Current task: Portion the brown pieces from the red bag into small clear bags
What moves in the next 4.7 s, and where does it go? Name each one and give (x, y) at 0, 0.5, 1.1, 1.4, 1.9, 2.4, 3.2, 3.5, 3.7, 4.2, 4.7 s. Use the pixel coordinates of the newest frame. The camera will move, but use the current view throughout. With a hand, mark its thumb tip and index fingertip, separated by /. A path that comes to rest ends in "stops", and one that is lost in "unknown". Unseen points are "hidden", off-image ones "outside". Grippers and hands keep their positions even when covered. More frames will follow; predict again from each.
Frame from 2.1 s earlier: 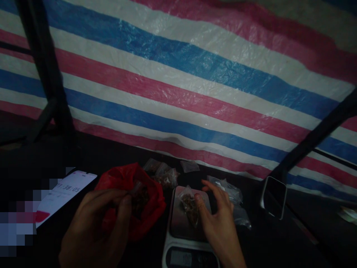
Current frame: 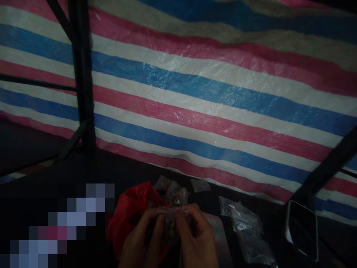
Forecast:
small clear zip bag of brown pieces: (170, 224) (175, 225) (165, 227) (196, 199) (164, 193) (176, 195) hidden hidden hidden hidden hidden
small clear zip bag: hidden hidden hidden hidden hidden hidden (170, 224) (162, 225) (158, 227) (134, 226) (103, 224)
red plastic bag: (137, 216) (137, 216) (137, 216) (137, 216) (137, 216) (137, 216) (137, 216) (137, 216) (137, 216) (137, 216) (143, 230)
left hand: (165, 215)/(168, 218) (169, 218)/(172, 216) (160, 219)/(166, 225) (164, 227)/(173, 211) (165, 235)/(171, 213) (170, 236)/(182, 235) (175, 246)/(171, 205) (168, 241)/(168, 206) (161, 235)/(165, 208) (136, 215)/(142, 200) (111, 215)/(119, 202)
right hand: (175, 208)/(174, 216) (174, 210)/(174, 218) (165, 218)/(166, 224) (203, 195)/(203, 197) (181, 192)/(176, 187) (217, 196)/(221, 192) (172, 226)/(164, 201) (169, 227)/(160, 203) (166, 226)/(157, 205) (163, 196)/(158, 198) (145, 211)/(150, 210)

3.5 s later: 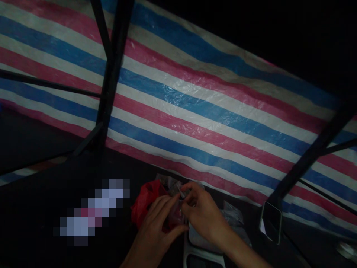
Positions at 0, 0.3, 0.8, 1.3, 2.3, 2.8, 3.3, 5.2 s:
small clear zip bag: (178, 208) (176, 209) (159, 208) (139, 205) (149, 223) (133, 212) stops
red plastic bag: (153, 207) (153, 207) (153, 207) (159, 215) (157, 213) (156, 212) (156, 212) (153, 215)
left hand: (179, 222)/(180, 197) (176, 216)/(179, 198) (163, 199)/(162, 191) (148, 198)/(145, 192) (150, 227)/(149, 217) (137, 215)/(140, 206) (148, 217)/(145, 204) (146, 220)/(143, 206)
right hand: (185, 209)/(178, 193) (183, 208)/(176, 194) (180, 188)/(175, 190) (160, 201)/(162, 202) (157, 201)/(152, 187) unknown

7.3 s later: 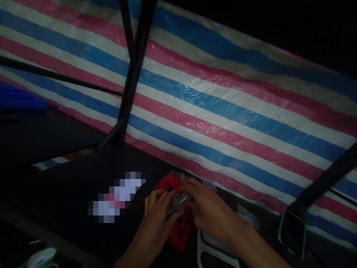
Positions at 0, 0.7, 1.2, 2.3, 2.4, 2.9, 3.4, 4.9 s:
small clear zip bag: (172, 207) (163, 200) (154, 197) (161, 200) (162, 202) (166, 204) (158, 201) (157, 202)
red plastic bag: (174, 212) (174, 212) (171, 203) (173, 211) stops
small clear scoop cup: (182, 199) (188, 186) hidden (181, 198) (180, 197) (175, 198) (183, 195) (181, 208)
left hand: (177, 209)/(179, 193) (166, 195)/(166, 186) (161, 202)/(160, 190) (171, 197)/(168, 190) (170, 199)/(169, 190) (173, 201)/(175, 194) (168, 199)/(166, 193) (170, 202)/(165, 197)
right hand: (191, 206)/(174, 200) (194, 193)/(178, 182) (183, 205)/(174, 194) (180, 207)/(174, 196) (181, 205)/(175, 195) (183, 203)/(168, 196) (188, 201)/(176, 191) (179, 210)/(173, 200)

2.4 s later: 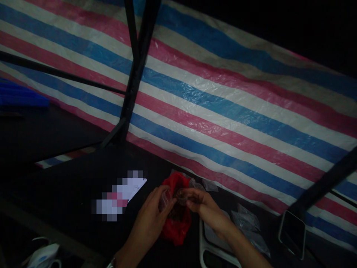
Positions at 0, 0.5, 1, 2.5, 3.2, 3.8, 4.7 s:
small clear zip bag: (165, 201) (169, 203) (161, 200) (160, 201) (162, 199) (163, 201) (156, 196)
red plastic bag: (176, 209) (176, 209) (176, 209) (175, 207) (170, 205) stops
small clear scoop cup: (183, 197) (178, 197) (186, 194) (183, 207) (182, 202) (177, 205) hidden
left hand: (173, 198)/(171, 190) (176, 200)/(177, 193) (171, 198)/(169, 192) (173, 201)/(168, 196) (171, 198)/(163, 186) (168, 199)/(165, 191) (163, 192)/(157, 185)
right hand: (184, 204)/(178, 194) (186, 202)/(171, 195) (191, 200)/(178, 191) (182, 209)/(175, 199) (183, 207)/(179, 197) (182, 211)/(176, 199) (186, 207)/(179, 199)

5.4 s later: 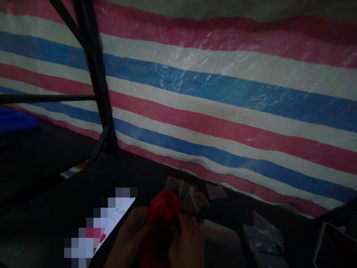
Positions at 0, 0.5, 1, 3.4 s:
small clear zip bag: (138, 221) (138, 223) (150, 225) hidden
small clear scoop cup: hidden (172, 219) (155, 221) hidden
right hand: (182, 230)/(172, 217) (179, 224)/(174, 211) (165, 232)/(153, 217) (176, 245)/(168, 231)

